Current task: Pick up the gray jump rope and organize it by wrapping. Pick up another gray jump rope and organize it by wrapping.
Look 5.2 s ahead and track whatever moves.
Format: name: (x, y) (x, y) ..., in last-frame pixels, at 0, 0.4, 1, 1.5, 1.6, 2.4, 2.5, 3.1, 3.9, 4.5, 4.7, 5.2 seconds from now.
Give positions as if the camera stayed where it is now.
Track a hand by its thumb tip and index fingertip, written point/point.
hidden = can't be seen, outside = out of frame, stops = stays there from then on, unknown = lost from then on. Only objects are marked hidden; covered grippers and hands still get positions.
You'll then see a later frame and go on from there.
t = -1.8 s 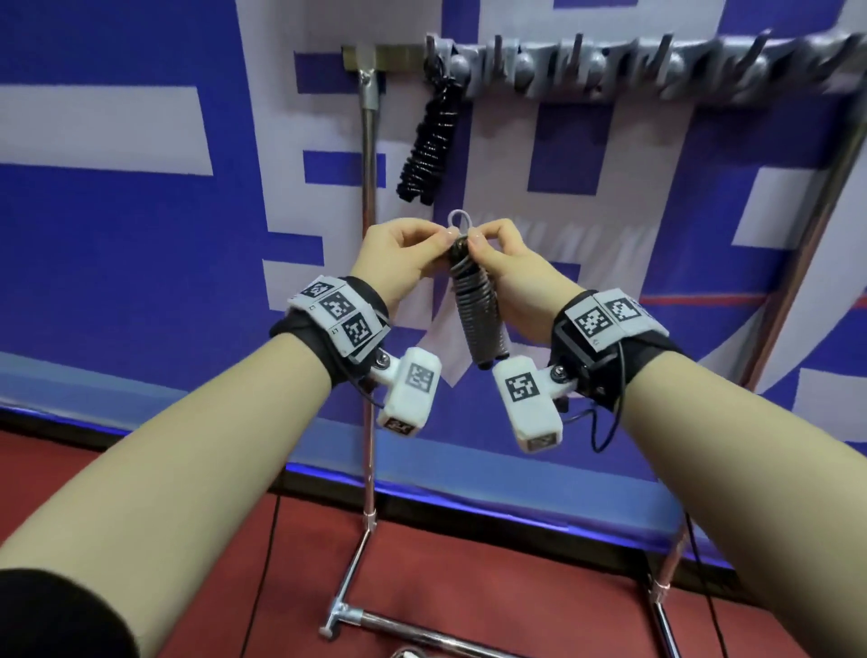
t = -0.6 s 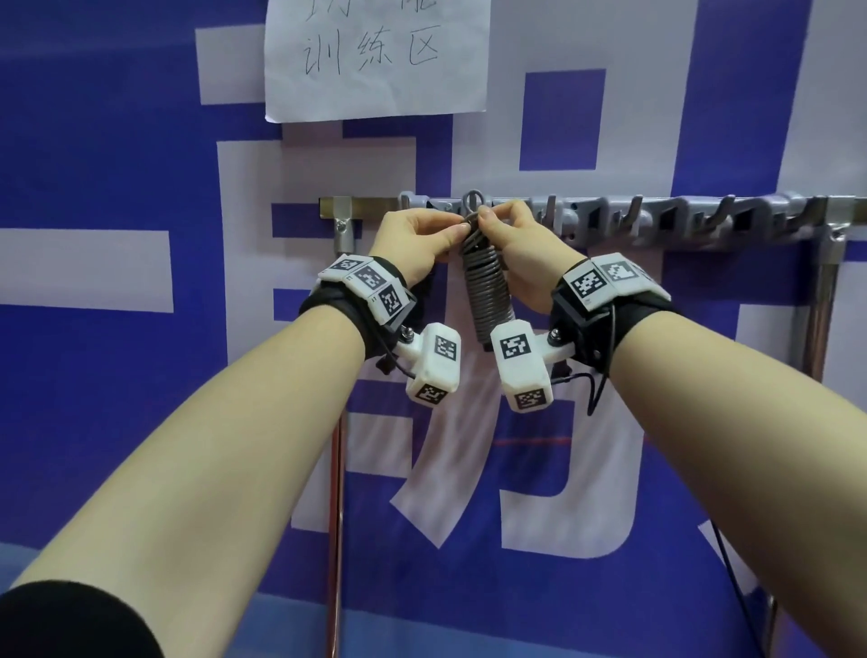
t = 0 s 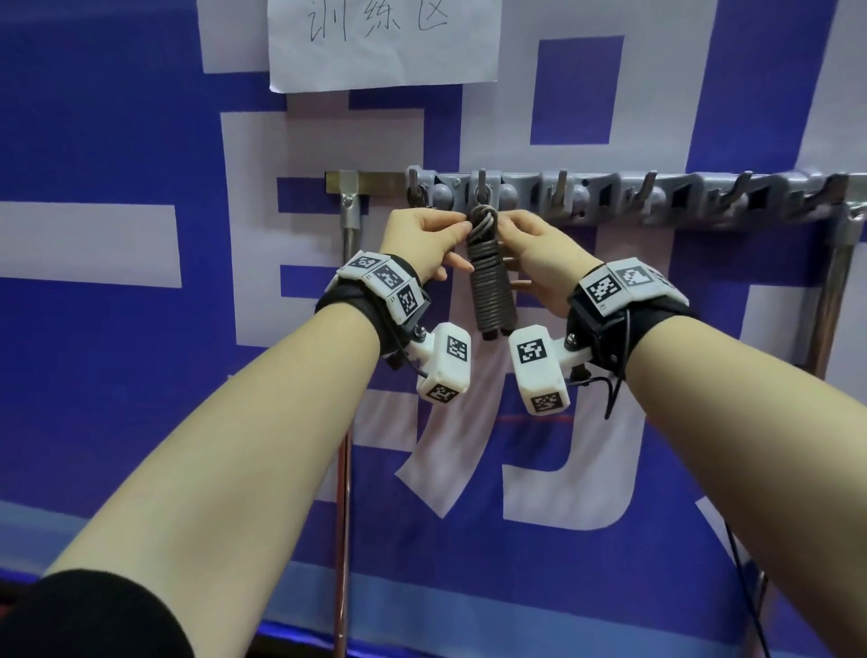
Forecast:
left hand: (468, 228)/(465, 220) (459, 337)/(463, 344) outside outside outside outside outside outside outside outside outside outside
right hand: (495, 217)/(480, 225) (539, 346)/(534, 348) outside outside outside outside outside outside outside outside outside (656, 649)/(637, 653)

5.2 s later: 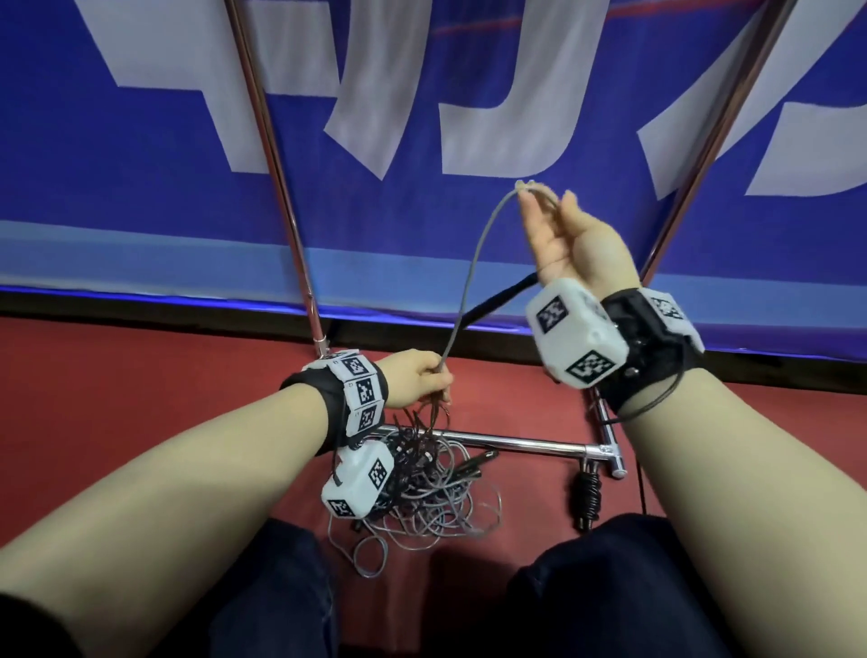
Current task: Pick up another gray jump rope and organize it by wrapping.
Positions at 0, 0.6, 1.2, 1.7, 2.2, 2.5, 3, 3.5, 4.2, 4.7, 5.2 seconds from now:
gray jump rope with black handles: (481, 292) (457, 319) (462, 325) (460, 322) (489, 311) (467, 312) (466, 303) (447, 287) (473, 287) (502, 277) (492, 242)
left hand: (453, 374)/(450, 386) (456, 335)/(467, 318) (449, 294)/(458, 316) (451, 260)/(451, 287) (487, 361)/(487, 376) (458, 335)/(458, 350) (449, 262)/(460, 277) (459, 299)/(463, 342) (483, 317)/(479, 312) (496, 398)/(469, 349) (448, 261)/(464, 258)
right hand: (553, 198)/(534, 195) (480, 280)/(475, 310) (468, 395)/(458, 392) (454, 341)/(460, 359) (546, 212)/(527, 212) (522, 249)/(501, 269) (470, 326)/(473, 347) (538, 226)/(517, 252) (491, 286)/(484, 312) (543, 216)/(530, 224) (539, 261)/(531, 268)

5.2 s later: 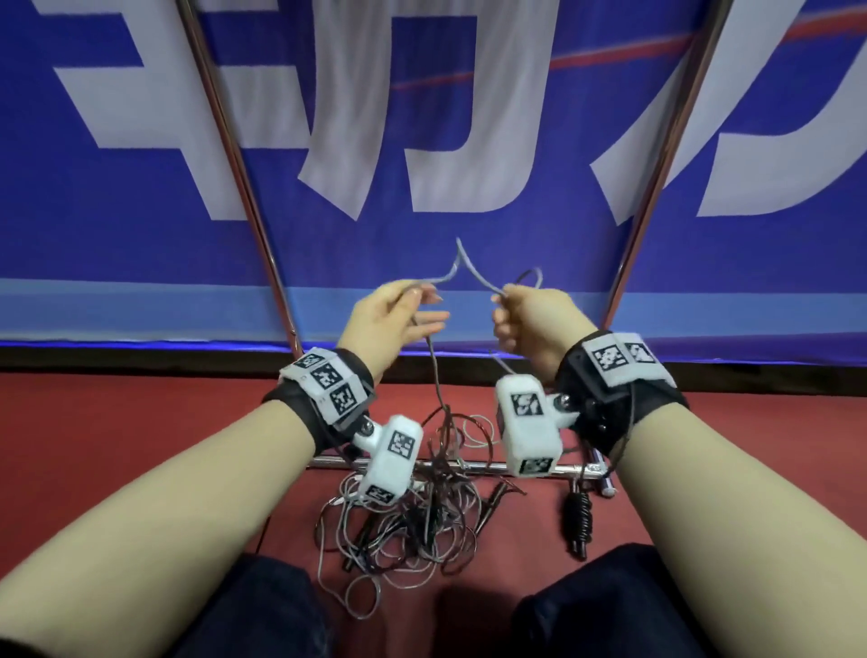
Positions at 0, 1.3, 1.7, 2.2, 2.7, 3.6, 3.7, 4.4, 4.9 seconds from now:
gray jump rope with black handles: (454, 278) (405, 319) (421, 325) (438, 307) (441, 309) (428, 344) (431, 340) (456, 337) (477, 331)
loose black jump rope: (454, 495) (454, 495) (454, 495) (454, 495) (454, 495) (442, 450) (446, 443) (437, 470) (454, 512)
left hand: (416, 297)/(431, 294) (413, 294)/(421, 315) (412, 288)/(427, 306) (470, 374)/(480, 367) (433, 441)/(443, 440) (430, 301)/(441, 326) (434, 297)/(447, 315) (463, 383)/(478, 348) (444, 386)/(438, 397)
right hand: (503, 293)/(494, 300) (439, 403)/(418, 379) (455, 413)/(456, 430) (478, 250)/(469, 277) (515, 216)/(501, 234) (453, 403)/(432, 388) (426, 402)/(421, 376) (479, 289)/(479, 312) (535, 277)/(528, 287)

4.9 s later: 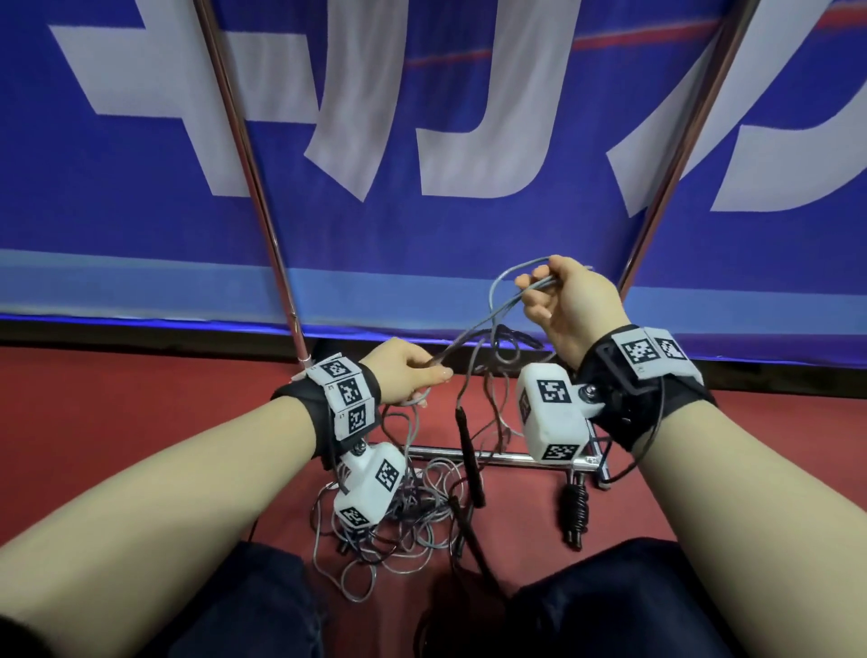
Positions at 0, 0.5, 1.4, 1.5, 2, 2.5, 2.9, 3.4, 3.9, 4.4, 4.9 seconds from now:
gray jump rope with black handles: (488, 319) (460, 312) (484, 310) (485, 322) (466, 308) (446, 346) (444, 346) (513, 270) (508, 336) (453, 380) (477, 381)
loose black jump rope: (471, 502) (461, 558) stops
left hand: (451, 374)/(444, 384) (469, 354)/(449, 341) (434, 377)/(452, 371) (441, 406)/(471, 395) (481, 400)/(476, 413) (438, 305)/(447, 338) (432, 256)/(443, 283) (487, 426)/(473, 446) (430, 307)/(424, 327) (417, 295)/(437, 298) (408, 313)/(408, 299)
right hand: (549, 265)/(543, 275) (490, 265)/(479, 281) (557, 256)/(543, 265) (555, 251)/(538, 262) (530, 212)/(523, 224) (512, 245)/(478, 300) (423, 380)/(440, 397) (527, 218)/(529, 242) (559, 286)/(547, 315) (424, 366)/(415, 378) (459, 364)/(447, 371)

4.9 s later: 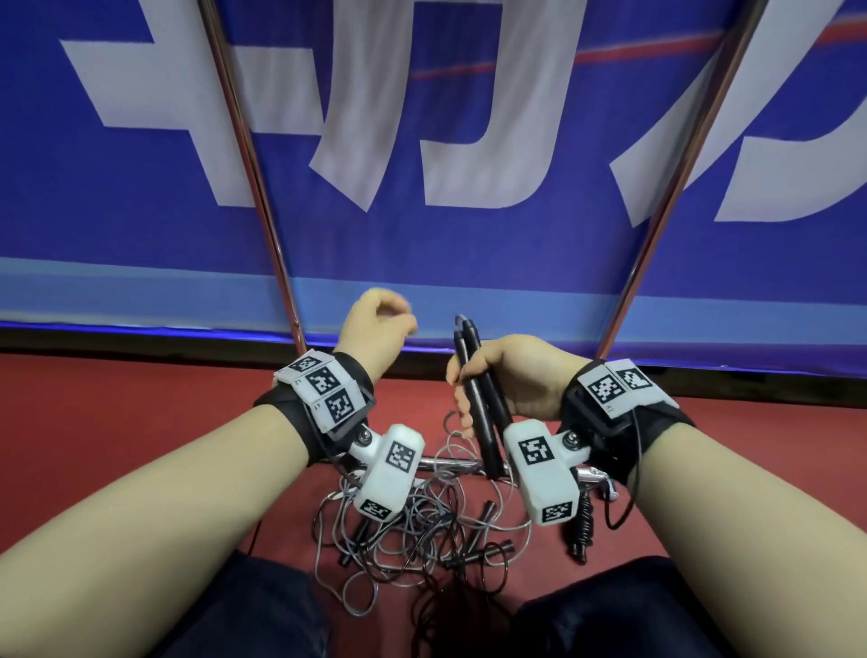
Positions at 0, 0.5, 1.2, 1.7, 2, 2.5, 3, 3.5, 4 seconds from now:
gray jump rope with black handles: (481, 393) (484, 381) (502, 325) (515, 312) (510, 314) (458, 339) (445, 385) (446, 379) (468, 327)
left hand: (412, 324)/(412, 310) (429, 331)/(447, 326) (475, 348)/(484, 352) (524, 378)/(500, 374) (503, 396)/(489, 385) (416, 373)/(418, 370) (429, 393)/(434, 386) (427, 382)/(436, 373) (447, 322)/(444, 302)
right hand: (463, 376)/(450, 383) (450, 379)/(464, 377) (445, 276)/(477, 292) (499, 265)/(509, 283) (486, 287)/(495, 301) (520, 275)/(550, 256) (442, 391)/(457, 389) (444, 383)/(460, 384) (468, 361)/(494, 360)

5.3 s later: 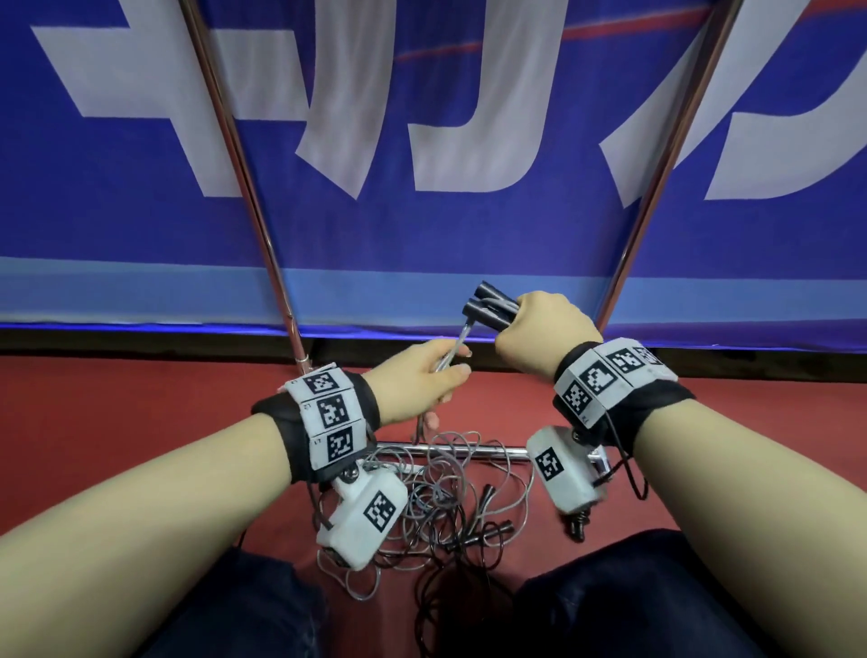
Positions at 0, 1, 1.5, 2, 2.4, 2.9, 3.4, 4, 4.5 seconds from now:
gray jump rope with black handles: (493, 309) (443, 375) (497, 309) (450, 388) (437, 415) (432, 405) (455, 339) (491, 331) (467, 358)
left hand: (468, 368)/(473, 356) (441, 389)/(445, 380) (461, 334)/(450, 370) (427, 381)/(425, 384) (396, 378)/(405, 390) (412, 398)/(415, 390) (443, 391)/(454, 393) (460, 353)/(463, 385) (464, 354)/(455, 374)
right hand: (517, 336)/(520, 336) (456, 390)/(467, 390) (512, 331)/(518, 336) (480, 387)/(479, 392) (465, 410)/(467, 411) (451, 396)/(442, 382) (446, 367)/(429, 331) (509, 347)/(509, 337) (493, 359)/(489, 347)

